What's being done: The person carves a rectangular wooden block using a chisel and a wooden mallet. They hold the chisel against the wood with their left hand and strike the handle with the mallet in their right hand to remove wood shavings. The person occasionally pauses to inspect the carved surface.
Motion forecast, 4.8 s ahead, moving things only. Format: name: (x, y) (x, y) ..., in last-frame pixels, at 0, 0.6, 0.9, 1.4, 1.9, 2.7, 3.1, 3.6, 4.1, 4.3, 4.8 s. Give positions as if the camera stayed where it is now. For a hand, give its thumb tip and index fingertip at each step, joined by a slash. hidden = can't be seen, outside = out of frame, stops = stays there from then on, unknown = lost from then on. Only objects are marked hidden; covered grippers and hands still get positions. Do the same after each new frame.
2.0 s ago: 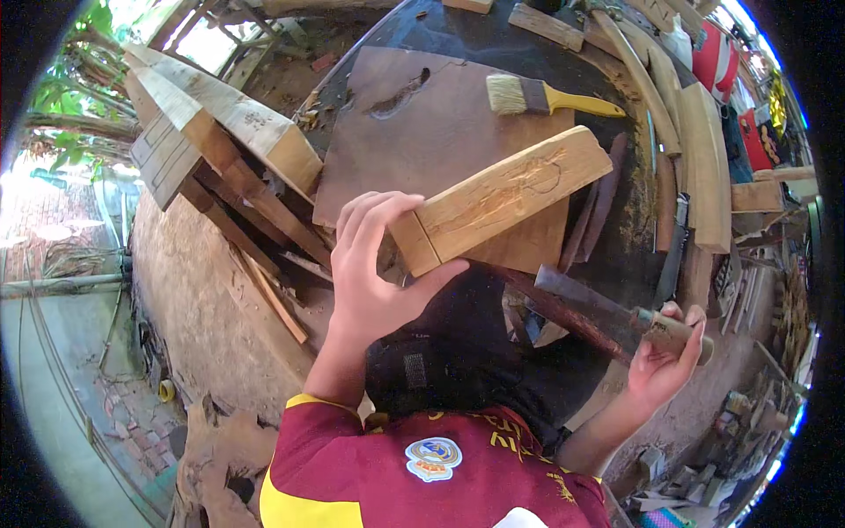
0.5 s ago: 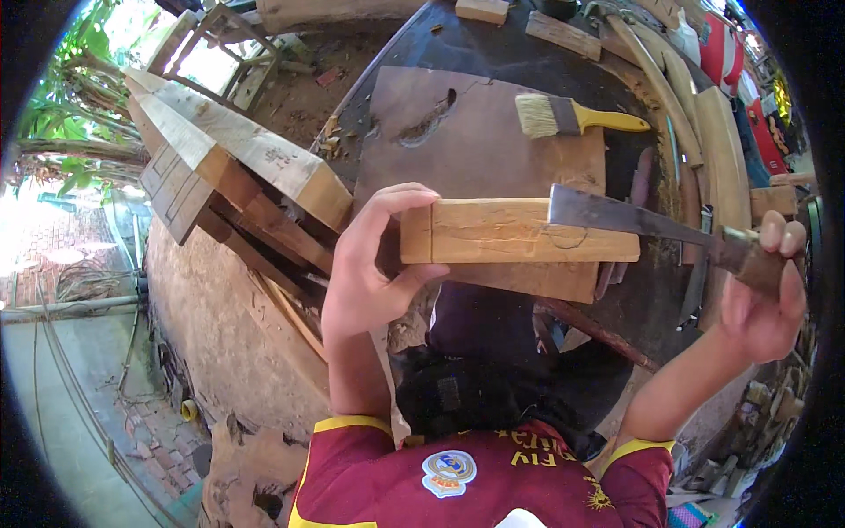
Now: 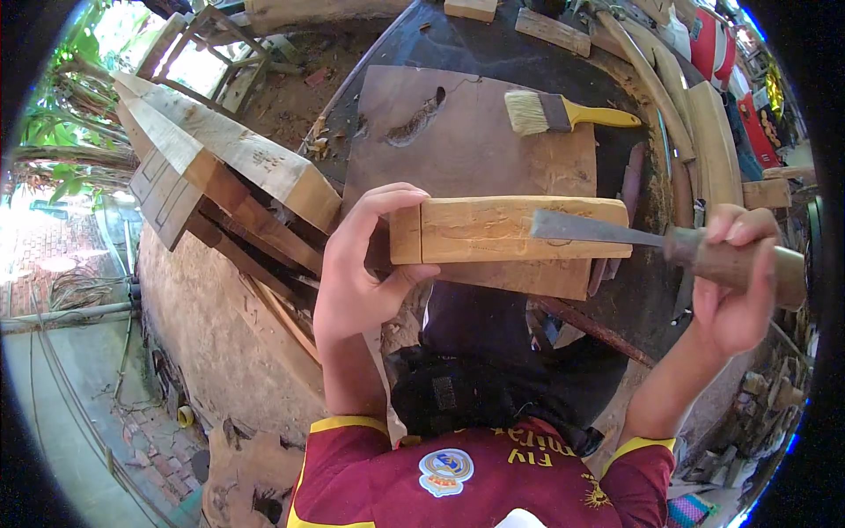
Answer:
rectangular wooden block with pencil marks: (513, 229) (512, 228) (516, 226) (512, 228) (512, 228) (473, 222) (458, 214) stops
chisel with wooden handle: (671, 244) (669, 207) (714, 214) (662, 224) (665, 225) (655, 247) (616, 249) (614, 251) (622, 235) (636, 224) (635, 230)
right hand: (760, 251)/(742, 230) (718, 180)/(703, 179) (773, 204)/(749, 192) (706, 196)/(689, 193) (720, 204)/(695, 190) (746, 280)/(740, 251) (718, 279)/(708, 253) (718, 280)/(710, 258) (720, 235)/(729, 239) (732, 226)/(737, 225) (722, 193)/(737, 199)

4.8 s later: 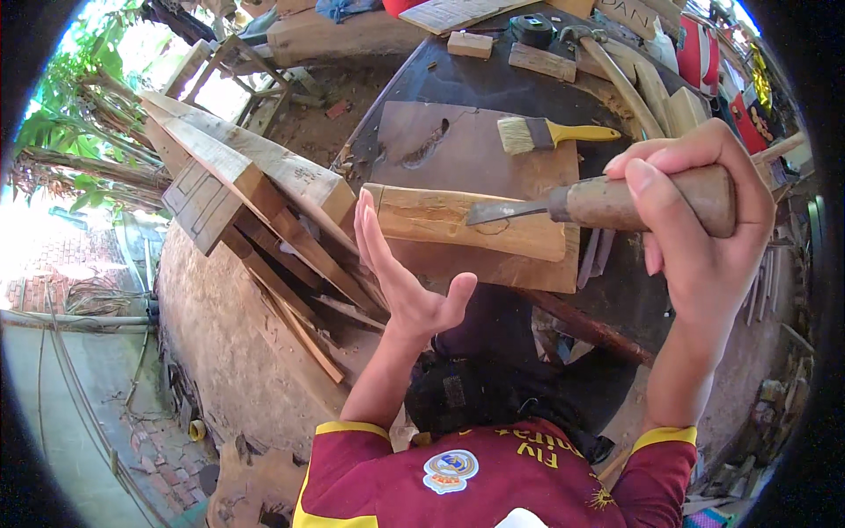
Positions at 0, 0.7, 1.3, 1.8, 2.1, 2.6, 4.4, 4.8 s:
chisel with wooden handle: (581, 202) (569, 183) (575, 181) (597, 173) (582, 163) (584, 142) (593, 189) (582, 181)
thick wooden club used as mallet: (688, 112) (688, 112) (688, 112) (688, 112) (688, 112) (688, 112) (724, 274) (688, 244)
left hand: (480, 270)/(370, 207) (489, 242)/(410, 171) (501, 230)/(414, 144) (612, 198)/(601, 149) (605, 185)/(596, 167) (596, 167)/(593, 158) (630, 197)/(615, 185) (618, 195)/(606, 180)
right hand: (649, 160)/(665, 162) (626, 127)/(645, 136) (634, 132)/(655, 140) (631, 120)/(633, 127) (738, 193)/(731, 189) (716, 209)/(735, 206) (728, 285)/(770, 271) (691, 273)/(734, 251)

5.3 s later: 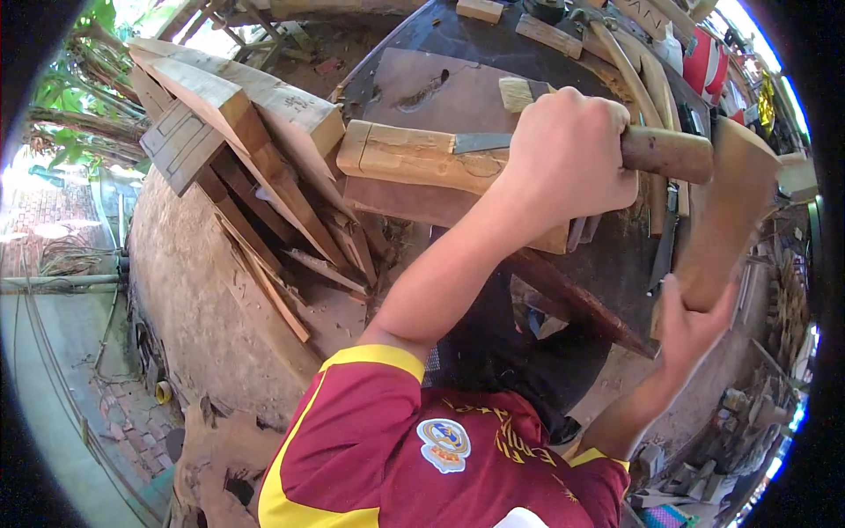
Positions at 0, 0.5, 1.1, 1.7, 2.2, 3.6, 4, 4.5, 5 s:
thick wooden club used as mallet: (722, 218) (744, 284) (739, 288) (733, 241) (739, 285) (752, 312) (773, 307) (751, 279) (712, 170)
left hand: (621, 159)/(606, 144) (624, 154)/(610, 139) (619, 160)/(608, 144) (607, 172)/(593, 154) (610, 158)/(601, 137) (625, 159)/(614, 137) (632, 143)/(613, 124) (631, 148)/(614, 128) (615, 149)/(600, 130)
right hand: (684, 275)/(729, 261) (681, 310)/(676, 270) (716, 284)/(743, 282) (699, 283)/(732, 272) (719, 291)/(745, 283) (744, 307)/(777, 295) (785, 299)/(797, 289) (748, 264)/(769, 261) (709, 246)/(737, 237)

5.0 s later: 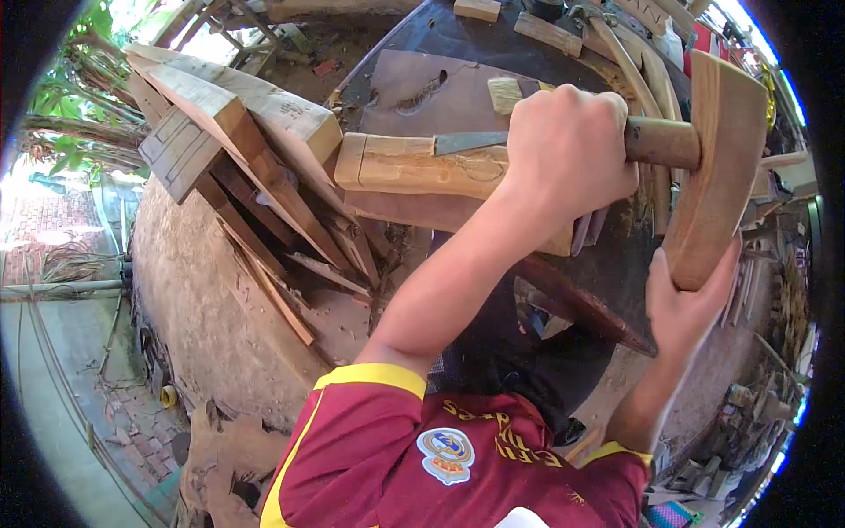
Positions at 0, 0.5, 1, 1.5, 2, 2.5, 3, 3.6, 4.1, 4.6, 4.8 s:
chisel with wooden handle: (573, 140) (563, 136) (570, 140) (570, 137) (574, 133) (552, 133) (524, 123) (538, 149) (580, 174) (578, 174) (574, 164)
thick wooden club used as mallet: (718, 169) (706, 179) (744, 221) (756, 284) (738, 272) (679, 175) (722, 189) (680, 224) (747, 327) (760, 341) (758, 337)
left hand: (619, 150)/(604, 131) (615, 147)/(597, 130) (617, 148)/(600, 127) (621, 149)/(606, 129) (610, 140)/(597, 123) (597, 139)/(578, 124) (565, 130)/(562, 111) (579, 166)/(572, 141) (627, 187)/(617, 169) (626, 191)/(617, 165) (623, 183)/(611, 154)
right hand: (716, 247)/(744, 237) (691, 255)/(731, 233) (706, 266)/(743, 244) (740, 250)/(769, 250) (739, 266)/(756, 254) (666, 247)/(716, 216) (690, 254)/(739, 220) (631, 292)/(689, 257) (737, 321)/(773, 314) (754, 332)/(784, 326) (754, 330)/(784, 323)

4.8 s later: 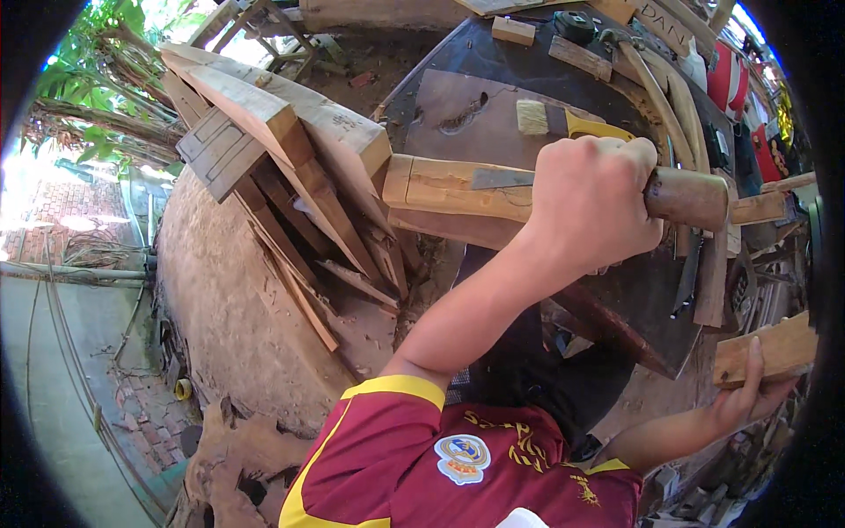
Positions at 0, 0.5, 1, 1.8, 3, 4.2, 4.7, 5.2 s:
chisel with wooden handle: (599, 187) (585, 178) (580, 165) (578, 163) (571, 198) (561, 191) (566, 181) (571, 179)
thick wooden club used as mallet: (767, 351) (731, 218) (733, 206) (734, 188) (757, 324) (707, 345) (780, 381) (773, 322)
left hand: (642, 205)/(633, 179) (627, 198)/(619, 174) (625, 183)/(612, 159) (626, 177)/(613, 154) (613, 224)/(609, 196) (603, 215)/(594, 180) (612, 193)/(599, 170) (618, 195)/(606, 171)
right hand: (763, 344)/(793, 337) (713, 292)/(751, 278) (698, 284)/(747, 267) (701, 261)/(758, 253) (733, 307)/(755, 305) (647, 350)/(703, 336) unknown

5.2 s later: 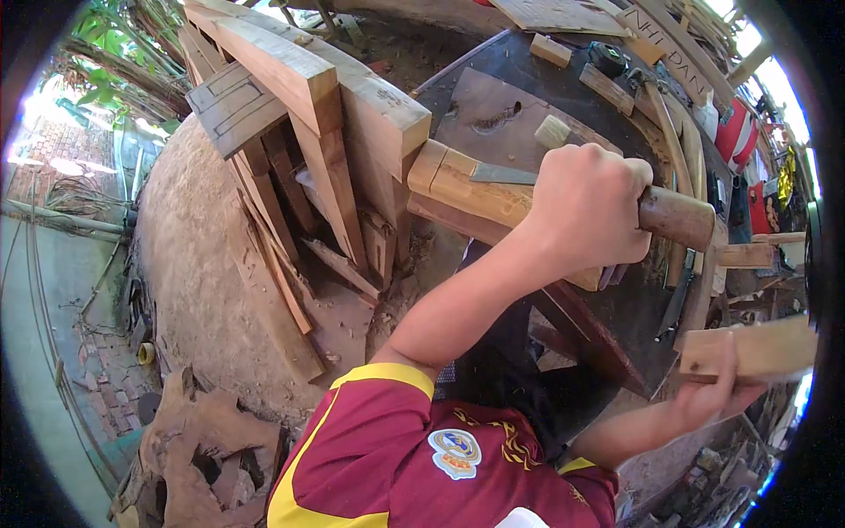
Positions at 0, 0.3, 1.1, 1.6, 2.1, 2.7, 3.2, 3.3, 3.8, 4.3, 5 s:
chisel with wooden handle: (594, 198) (586, 199) (577, 205) (578, 191) (576, 188) (577, 191) (568, 187) (568, 183) (561, 191) (568, 266) (590, 208)
thick wooden club used as mallet: (750, 352) (724, 282) (686, 265) (708, 275) (729, 323) (690, 261) (674, 257) (715, 286) (689, 302) (664, 297) (652, 308)
left hand: (633, 219)/(626, 197) (623, 224)/(615, 202) (612, 233)/(609, 209) (614, 218)/(608, 196) (609, 210)/(606, 190) (609, 213)/(603, 192) (599, 208)/(594, 187) (602, 208)/(596, 186) (592, 225)/(595, 199) (618, 279)/(602, 284) (628, 221)/(624, 213)
right hand: (725, 332)/(758, 337) (679, 327)/(723, 324) (639, 332)/(698, 313) (653, 331)/(710, 319) (691, 330)/(733, 321) (635, 319)/(701, 309) (632, 323)/(691, 296) (660, 329)/(715, 315) (628, 329)/(684, 326) (593, 340)/(650, 327) (587, 347)/(648, 330)

